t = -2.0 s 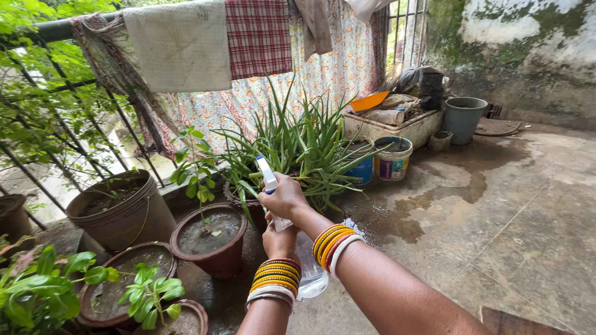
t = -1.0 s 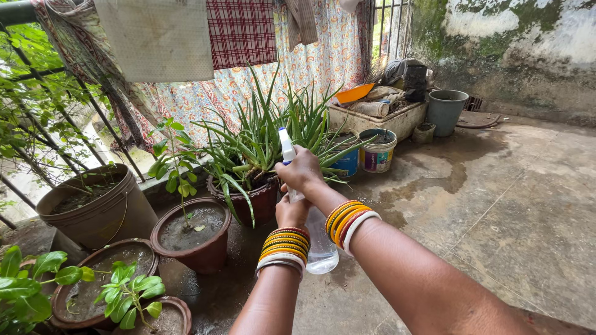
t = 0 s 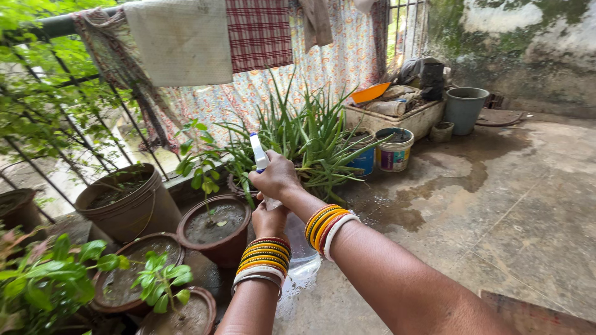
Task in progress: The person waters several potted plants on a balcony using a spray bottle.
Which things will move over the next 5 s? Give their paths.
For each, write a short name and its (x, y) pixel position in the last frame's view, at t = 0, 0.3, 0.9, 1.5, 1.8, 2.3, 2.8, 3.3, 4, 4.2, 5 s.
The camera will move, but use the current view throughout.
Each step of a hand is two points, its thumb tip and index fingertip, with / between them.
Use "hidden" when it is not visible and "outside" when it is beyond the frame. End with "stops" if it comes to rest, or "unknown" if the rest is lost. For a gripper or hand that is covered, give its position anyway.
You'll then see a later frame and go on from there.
clear spray bottle with white and blue nozzle: (291, 223) (253, 247) (132, 333) outside outside outside outside outside outside outside outside
left hand: (293, 199)/(279, 193) (252, 223)/(239, 221) (129, 301)/(106, 298) outside outside outside outside outside outside outside outside
right hand: (253, 173)/(262, 162) (206, 199)/(218, 191) (32, 301)/(52, 274) outside outside outside outside outside outside outside outside

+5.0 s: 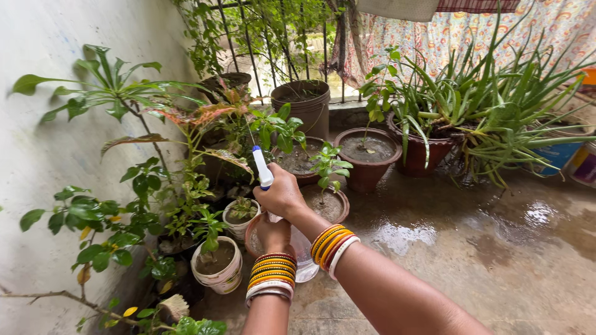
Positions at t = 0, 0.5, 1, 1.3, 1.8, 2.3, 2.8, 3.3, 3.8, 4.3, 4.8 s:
clear spray bottle with white and blue nozzle: (294, 234) (300, 239) (305, 237) (311, 237) (313, 236) (320, 248) (338, 255) (327, 265) (308, 267) (294, 254) (298, 265)
left hand: (288, 211)/(268, 203) (297, 216)/(279, 209) (303, 215)/(285, 212) (305, 214)/(288, 208) (308, 215)/(296, 213) (318, 224)/(311, 227) (337, 233)/(329, 236) (327, 240)/(318, 242) (300, 236)/(289, 234) (292, 228)/(282, 224) (292, 235)/(281, 230)
right hand: (256, 187)/(264, 175) (267, 195)/(274, 181) (277, 195)/(282, 171) (280, 193)/(285, 178) (283, 194)/(290, 185) (296, 204)/(306, 198) (316, 206)/(328, 196) (303, 218)/(309, 212) (272, 230)/(278, 219) (266, 221)/(265, 204) (265, 227)/(268, 212)

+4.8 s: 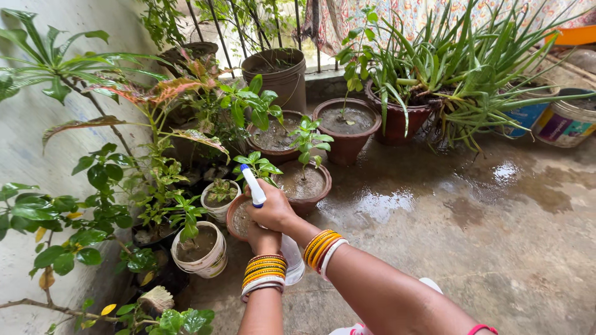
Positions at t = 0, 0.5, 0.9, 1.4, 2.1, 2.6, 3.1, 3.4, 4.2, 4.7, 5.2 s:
clear spray bottle with white and blue nozzle: (284, 242) (289, 251) (293, 244) (274, 242) (272, 244) (279, 232) (287, 225) (289, 222) (298, 208) (294, 202) (296, 199)
left hand: (277, 213)/(265, 208) (280, 218)/(269, 220) (277, 219)/(272, 228) (256, 217)/(255, 225) (257, 218)/(258, 233) (271, 204)/(262, 200) (281, 197)/(267, 191) (283, 195)/(271, 189) (305, 196)/(281, 182) (305, 199)/(291, 184) (308, 193)/(288, 178)
right hand: (248, 207)/(249, 191) (252, 216)/(255, 205) (246, 224)/(245, 215) (223, 229)/(217, 218) (222, 228)/(221, 222) (241, 201)/(244, 189) (253, 189)/(257, 176) (256, 185)/(260, 172) (269, 174)/(272, 155) (265, 167)/(271, 149) (271, 160)/(271, 144)

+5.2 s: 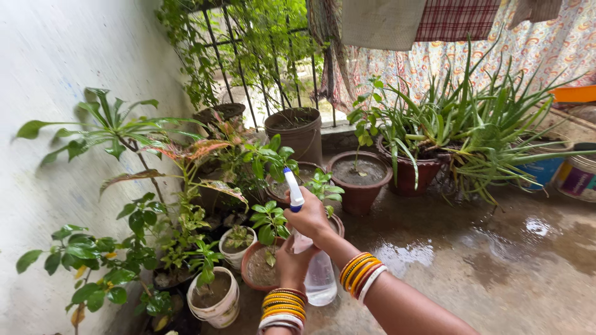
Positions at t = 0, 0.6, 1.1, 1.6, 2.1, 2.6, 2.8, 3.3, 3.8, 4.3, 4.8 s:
clear spray bottle with white and blue nozzle: (310, 249) (275, 220) (264, 219) (262, 216) (272, 220) (286, 233) (277, 239) (240, 259) (214, 265) (238, 247) (268, 235)
left hand: (321, 244)/(303, 228) (279, 207)/(268, 199) (269, 201)/(256, 194) (266, 197)/(256, 188) (275, 200)/(266, 193) (290, 213)/(277, 207) (279, 217)/(265, 211) (240, 237)/(227, 230) (215, 244)/(201, 238) (241, 226)/(228, 219) (270, 214)/(256, 203)
right hand: (287, 212)/(288, 196) (238, 178)/(241, 167) (223, 177)/(227, 170) (222, 171)/(231, 166) (237, 176)/(244, 172) (247, 197)/(253, 189) (234, 202)/(236, 194) (189, 226)/(193, 214) (158, 230)/(165, 214) (187, 208)/(193, 194) (224, 194)/(230, 183)

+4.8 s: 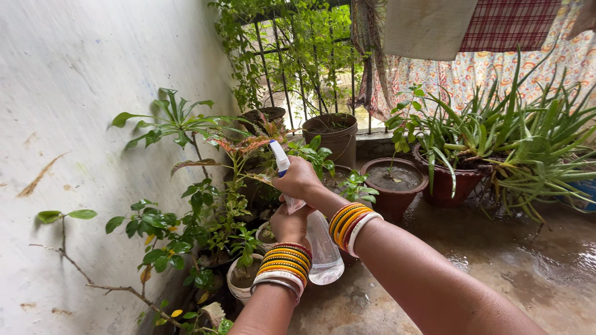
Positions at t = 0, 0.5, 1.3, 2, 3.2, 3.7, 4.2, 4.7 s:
clear spray bottle with white and blue nozzle: (310, 221) (330, 220) (328, 221) (334, 244) (343, 255) (336, 261) (331, 264) (334, 266)
left hand: (314, 203)/(301, 193) (334, 204)/(323, 196) (331, 205)/(317, 197) (337, 229)/(323, 218) (349, 242)/(330, 232) (340, 248)/(321, 247) (331, 249)/(318, 252) (337, 252)/(323, 252)
right hand: (276, 181)/(281, 173) (299, 179)/(303, 170) (297, 180)/(302, 172) (307, 203)/(315, 194) (317, 222)/(322, 207) (309, 231)/(310, 220) (303, 234)/(303, 223) (308, 236)/(310, 229)

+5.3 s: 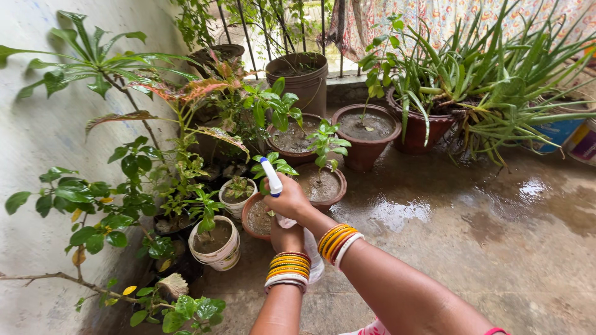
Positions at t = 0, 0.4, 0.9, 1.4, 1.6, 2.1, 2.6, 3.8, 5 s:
clear spray bottle with white and blue nozzle: (300, 229) (291, 233) (281, 230) (298, 225) (302, 225) (295, 227) (286, 229) (307, 227) (282, 235)
left hand: (299, 214)/(284, 214) (289, 212)/(269, 210) (284, 213)/(266, 211) (301, 209)/(283, 203) (305, 210)/(287, 206) (298, 209)/(285, 206) (289, 212)/(271, 210) (308, 210)/(292, 205) (281, 215)/(267, 218)
right hand: (264, 198)/(263, 182) (256, 202)/(257, 188) (250, 201)/(254, 189) (269, 196)/(272, 183) (273, 195)/(276, 182) (264, 199)/(267, 188) (255, 201)/(260, 188) (280, 197)/(283, 180) (248, 211)/(250, 200)

